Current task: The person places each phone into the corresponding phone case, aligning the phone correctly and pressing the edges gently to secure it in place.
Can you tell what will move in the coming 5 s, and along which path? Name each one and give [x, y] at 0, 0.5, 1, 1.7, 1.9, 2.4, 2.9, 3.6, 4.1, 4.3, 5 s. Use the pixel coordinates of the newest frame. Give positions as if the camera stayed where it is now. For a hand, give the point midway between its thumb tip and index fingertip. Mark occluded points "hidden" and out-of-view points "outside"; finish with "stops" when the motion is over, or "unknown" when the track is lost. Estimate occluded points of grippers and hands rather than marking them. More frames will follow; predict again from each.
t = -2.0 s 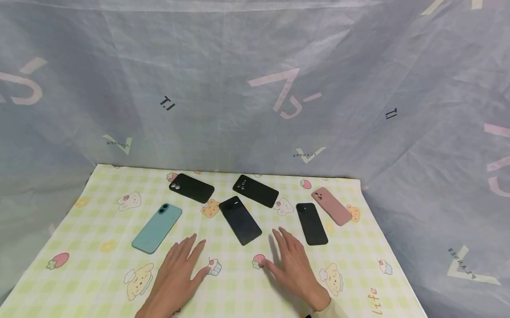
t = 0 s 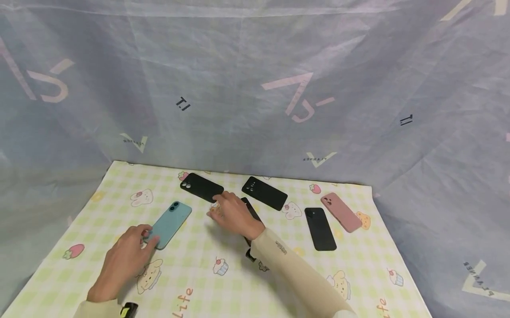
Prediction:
left hand: [156, 233] [154, 222] [161, 219] [165, 221] [166, 221] [166, 222] [165, 222] [166, 222] [163, 214] [159, 214] [157, 220]
right hand: [210, 206] [203, 196] [205, 191] [208, 192] [208, 193] [208, 194] [207, 194] [206, 193] [208, 191] [210, 193] [208, 198]

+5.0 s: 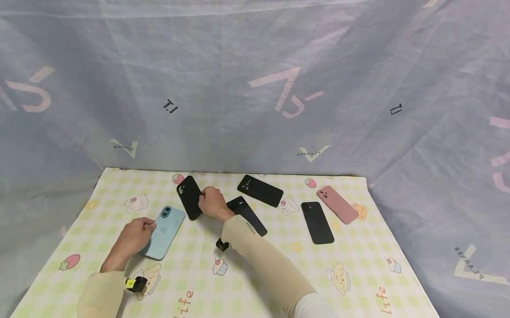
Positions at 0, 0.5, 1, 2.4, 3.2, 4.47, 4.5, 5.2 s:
teal smartphone: [163, 232] [161, 241] [158, 244] [162, 237] [162, 240] [173, 234] stops
black phone case: [190, 197] [189, 205] [188, 215] [175, 230] stops
left hand: [152, 224] [150, 232] [146, 236] [155, 231] [157, 231] [167, 229] stops
right hand: [203, 199] [198, 203] [200, 213] [189, 233] [185, 236] stops

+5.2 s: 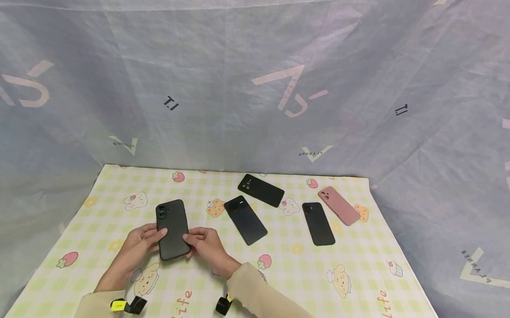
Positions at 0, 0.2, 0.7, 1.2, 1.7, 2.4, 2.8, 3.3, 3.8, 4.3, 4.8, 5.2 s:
teal smartphone: [172, 231] [172, 228] [173, 229] [173, 232] [172, 242] [167, 260] [168, 259] [169, 256] [169, 250] [170, 245] stops
black phone case: [173, 230] [172, 227] [173, 229] [173, 232] [172, 242] [167, 260] [168, 259] [169, 256] [169, 250] [170, 245] stops
left hand: [165, 226] [165, 225] [167, 226] [165, 230] [151, 226] [157, 232] [159, 234] [159, 232] [156, 232] [152, 229] stops
right hand: [183, 236] [180, 238] [180, 239] [181, 241] [187, 250] [183, 258] [185, 258] [185, 255] [187, 247] [190, 236] stops

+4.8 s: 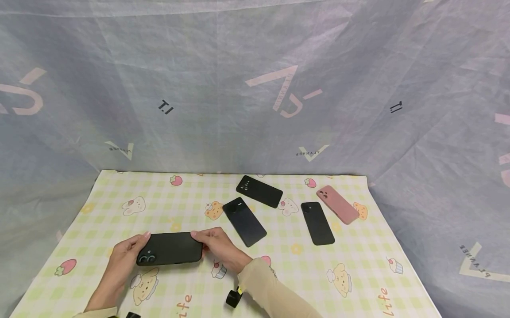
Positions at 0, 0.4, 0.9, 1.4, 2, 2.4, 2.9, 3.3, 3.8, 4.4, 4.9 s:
teal smartphone: [170, 248] [170, 248] [175, 242] [176, 242] [174, 242] stops
black phone case: [170, 248] [170, 248] [175, 242] [176, 242] [174, 242] stops
left hand: [150, 234] [151, 233] [151, 244] [153, 245] [151, 245] stops

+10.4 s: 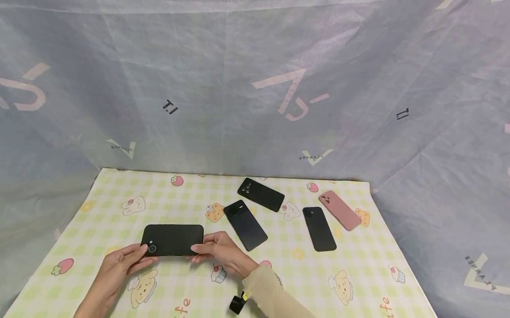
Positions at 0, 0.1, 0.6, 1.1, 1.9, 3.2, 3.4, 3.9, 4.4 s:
left hand: [149, 245] [149, 245] [148, 245] [149, 245] [147, 244] [164, 244] stops
right hand: [190, 249] [190, 249] [190, 249] [191, 249] [191, 250] [187, 247] [184, 250] [181, 254] [180, 260]

